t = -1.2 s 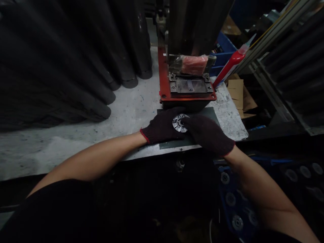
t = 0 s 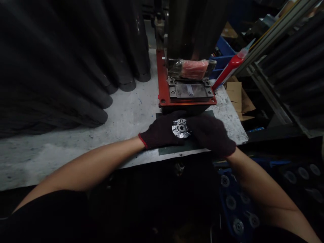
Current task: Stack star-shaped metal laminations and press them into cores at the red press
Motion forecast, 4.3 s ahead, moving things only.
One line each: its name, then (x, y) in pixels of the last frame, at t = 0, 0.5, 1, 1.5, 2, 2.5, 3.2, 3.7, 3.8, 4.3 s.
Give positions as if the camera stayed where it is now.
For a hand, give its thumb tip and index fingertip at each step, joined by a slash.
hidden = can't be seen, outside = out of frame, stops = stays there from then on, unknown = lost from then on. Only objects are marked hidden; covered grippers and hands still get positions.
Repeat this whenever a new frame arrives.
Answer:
small rectangular metal insert: hidden hidden (190, 90) (190, 90) (190, 90) (190, 90) (192, 111) (194, 124) (205, 121) (192, 129)
right hand: (190, 122)/(185, 121) (192, 116)/(186, 123) (189, 130)/(183, 130) (191, 121)/(187, 126) (189, 122)/(183, 124) (188, 131)/(180, 130) (191, 98)/(188, 96) (201, 123)/(194, 122) (200, 123)/(196, 119) (195, 120)/(187, 126)

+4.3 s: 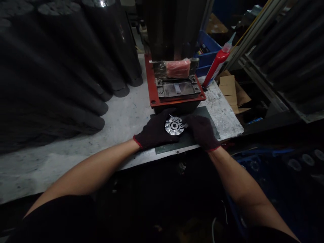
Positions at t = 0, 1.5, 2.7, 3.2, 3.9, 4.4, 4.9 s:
small rectangular metal insert: (185, 126) (196, 117) hidden hidden hidden hidden hidden
right hand: (187, 116)/(181, 123) (195, 119)/(189, 117) (173, 98)/(173, 94) (182, 112)/(178, 120) (184, 108)/(181, 117) (179, 124)/(177, 127) (197, 123)/(196, 113)

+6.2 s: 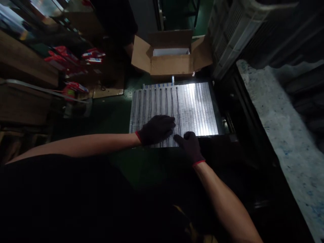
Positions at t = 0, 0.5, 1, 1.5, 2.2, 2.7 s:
long silver strip of stacked inserts: (176, 112) (176, 113) (211, 154) outside outside (291, 226)
left hand: (171, 130)/(175, 126) (166, 130)/(172, 128) (168, 127)/(171, 122) (264, 237)/(258, 220) outside outside/(264, 234)
right hand: (174, 135)/(183, 137) (169, 133)/(174, 135) unknown

